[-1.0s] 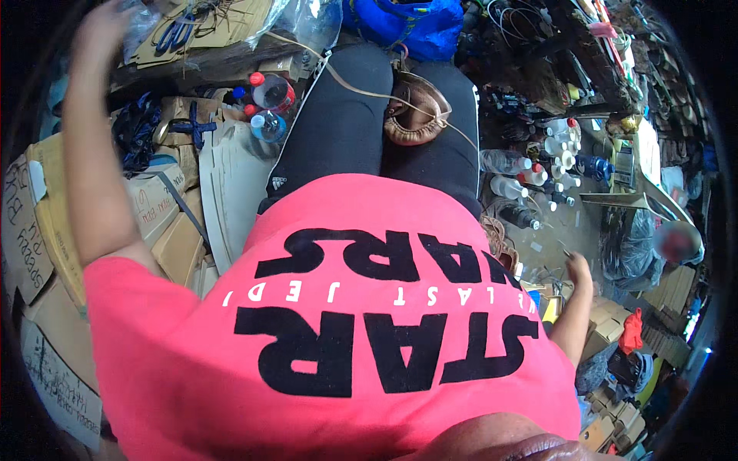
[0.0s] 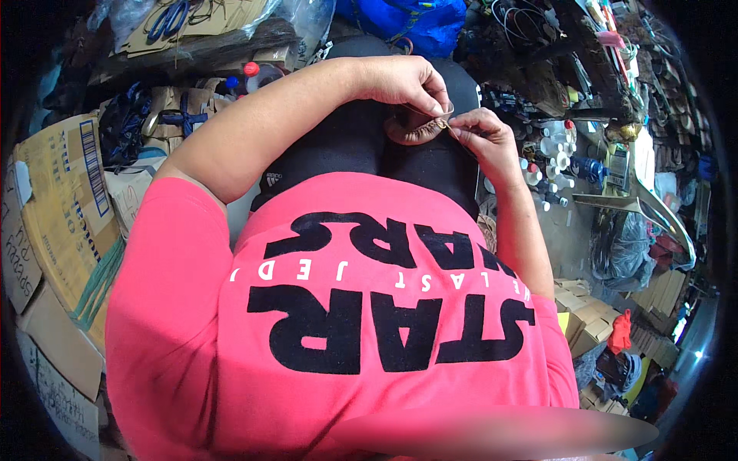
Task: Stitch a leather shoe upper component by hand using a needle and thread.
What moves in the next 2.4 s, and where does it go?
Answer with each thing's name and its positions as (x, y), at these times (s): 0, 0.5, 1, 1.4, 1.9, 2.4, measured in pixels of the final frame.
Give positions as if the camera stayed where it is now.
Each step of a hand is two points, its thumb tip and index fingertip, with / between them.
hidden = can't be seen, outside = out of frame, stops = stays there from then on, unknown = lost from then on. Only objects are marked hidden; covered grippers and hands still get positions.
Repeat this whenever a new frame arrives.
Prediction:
tan stitching thread: (436, 118) (418, 119) (399, 114) (414, 115) (397, 105) (416, 76)
stitching needle: (450, 126) (447, 129) (443, 128) (435, 127) (447, 136) (452, 120)
left hand: (437, 117)/(436, 117) (427, 122)/(439, 125) (419, 124)/(438, 131) (420, 116)/(433, 111) (364, 105)/(374, 87) (393, 14)/(419, 43)
right hand: (452, 135)/(453, 127) (451, 141)/(451, 133) (456, 143)/(448, 135) (448, 137)/(441, 130) (461, 136)/(460, 134) (461, 119)/(469, 114)

